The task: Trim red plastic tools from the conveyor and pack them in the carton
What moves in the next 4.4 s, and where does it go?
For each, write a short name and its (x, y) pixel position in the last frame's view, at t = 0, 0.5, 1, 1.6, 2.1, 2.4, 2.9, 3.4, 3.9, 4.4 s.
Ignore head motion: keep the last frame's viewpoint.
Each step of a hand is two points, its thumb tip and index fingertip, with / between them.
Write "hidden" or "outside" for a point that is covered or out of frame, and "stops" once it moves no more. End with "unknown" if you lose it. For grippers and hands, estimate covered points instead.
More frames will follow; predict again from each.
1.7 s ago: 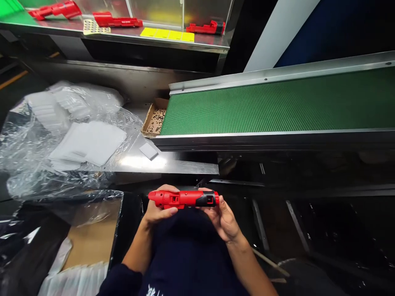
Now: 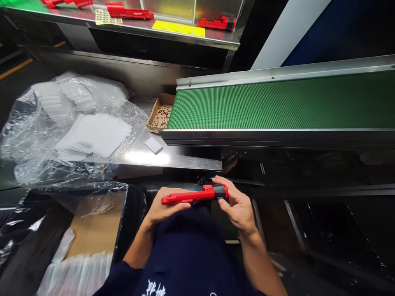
red plastic tool with black band: (195, 196) (192, 193) (187, 187) (141, 201) (159, 194) (160, 195) (157, 197) (154, 193) stops
left hand: (192, 204)/(196, 198) (190, 200)/(191, 195) (178, 190)/(183, 187) (129, 207)/(135, 204) (147, 201)/(154, 195) (151, 204)/(157, 196) (151, 205)/(155, 199) (147, 202)/(152, 195) stops
right hand: (217, 198)/(211, 189) (214, 195)/(210, 186) (222, 186)/(222, 186) (169, 147)/(167, 132) (179, 199)/(181, 193) (184, 195)/(184, 199) (184, 192)/(176, 189) (182, 188)/(178, 186) (177, 188)/(173, 186) (176, 184)/(177, 189)

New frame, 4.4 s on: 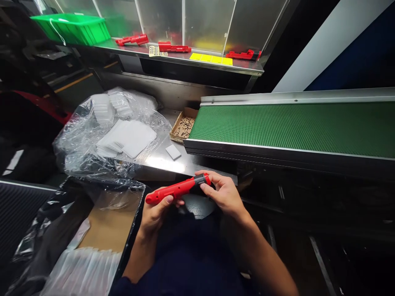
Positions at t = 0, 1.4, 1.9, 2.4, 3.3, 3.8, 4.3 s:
red plastic tool with black band: (178, 189) (185, 181) (198, 173) (200, 170) (199, 171) stops
left hand: (173, 197)/(175, 193) (179, 186)/(177, 187) (194, 177)/(190, 179) (192, 173)/(190, 176) (192, 174)/(189, 177) (191, 176)/(189, 178) (189, 178)/(187, 178)
right hand: (200, 186)/(200, 191) (209, 187)/(209, 179) (217, 173)/(215, 172) stops

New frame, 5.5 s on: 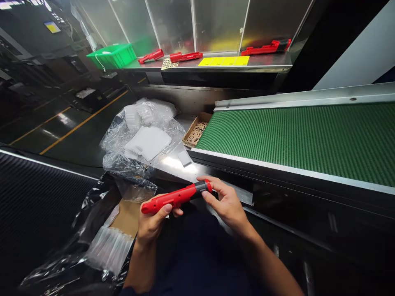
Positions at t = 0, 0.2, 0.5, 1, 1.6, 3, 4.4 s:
red plastic tool with black band: (177, 197) (177, 199) (175, 199) (170, 194) (176, 195) (153, 196) (142, 155)
left hand: (172, 204)/(176, 200) (174, 206)/(177, 203) (172, 204)/(175, 205) (162, 201)/(166, 202) (169, 201)/(173, 205) (149, 208)/(156, 204) (137, 150)/(149, 149)
right hand: (203, 193)/(199, 194) (202, 191)/(198, 193) (202, 190)/(197, 187) (197, 197)/(196, 188) (200, 193)/(196, 194) (168, 183)/(169, 171) (169, 147)/(174, 149)

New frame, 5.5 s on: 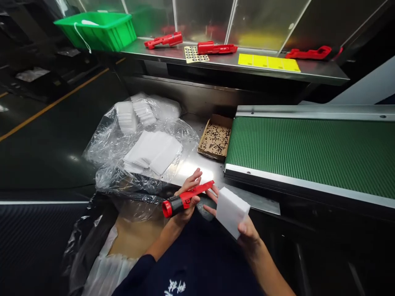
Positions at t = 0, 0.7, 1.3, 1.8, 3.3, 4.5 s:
red plastic tool with black band: (188, 197) (200, 216) (202, 199) (205, 211) (192, 207) (159, 213)
white foam block: (232, 211) (225, 199) (214, 201) (241, 183) (223, 185) (188, 183)
left hand: (199, 198)/(194, 187) (191, 200)/(207, 194) (200, 195)/(202, 183) (200, 204)/(208, 188) (189, 201)/(196, 190) (152, 209)/(161, 191)
right hand: (239, 224)/(218, 188) (234, 204)/(209, 195) (215, 220)/(208, 201) (250, 181)/(236, 170) (223, 195)/(221, 180) (190, 192)/(185, 181)

